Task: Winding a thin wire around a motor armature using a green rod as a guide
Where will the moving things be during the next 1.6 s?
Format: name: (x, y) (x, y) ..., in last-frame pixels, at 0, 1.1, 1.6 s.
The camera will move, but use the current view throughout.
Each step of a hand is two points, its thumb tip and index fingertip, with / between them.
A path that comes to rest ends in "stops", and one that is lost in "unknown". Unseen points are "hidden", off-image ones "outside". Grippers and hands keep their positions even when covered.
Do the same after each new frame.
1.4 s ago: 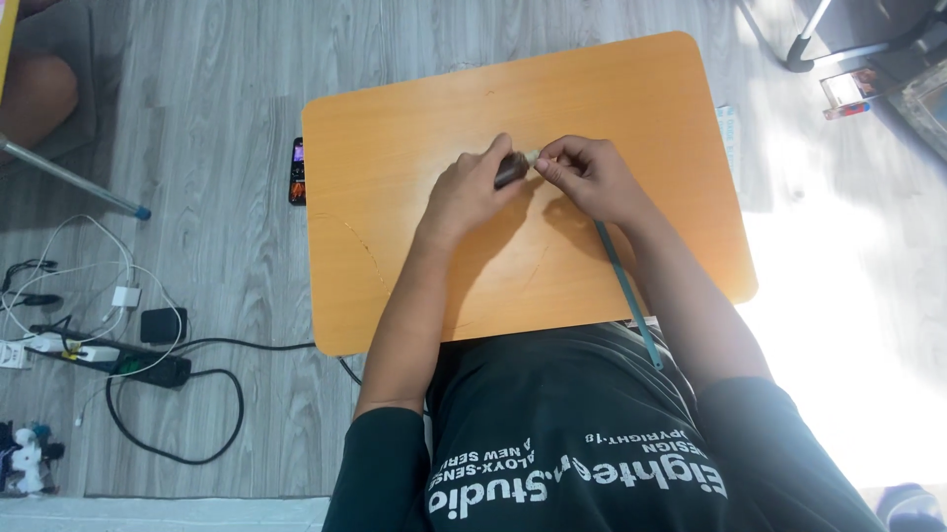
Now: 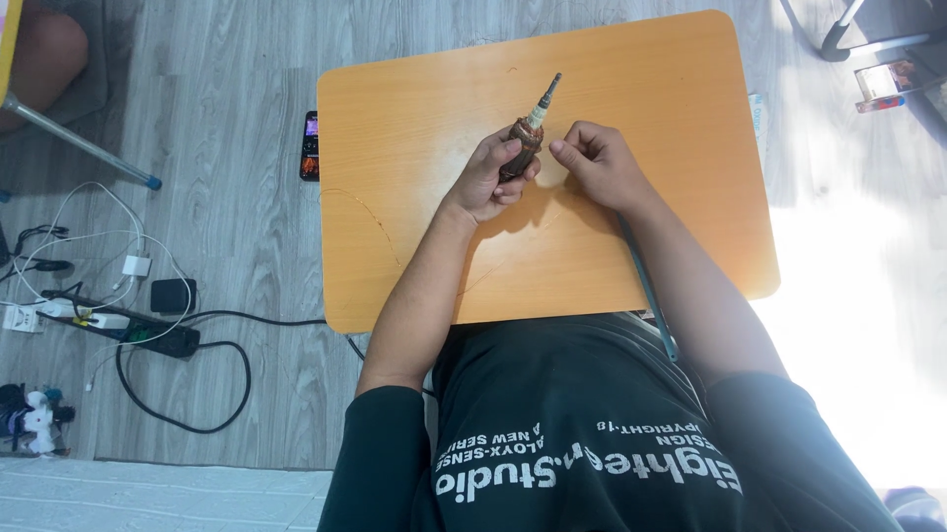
left hand: (522, 136)/(532, 138) (529, 159)/(516, 135) (533, 145)/(528, 140)
right hand: (552, 142)/(564, 161) (550, 162)/(537, 167) (549, 156)/(542, 170)

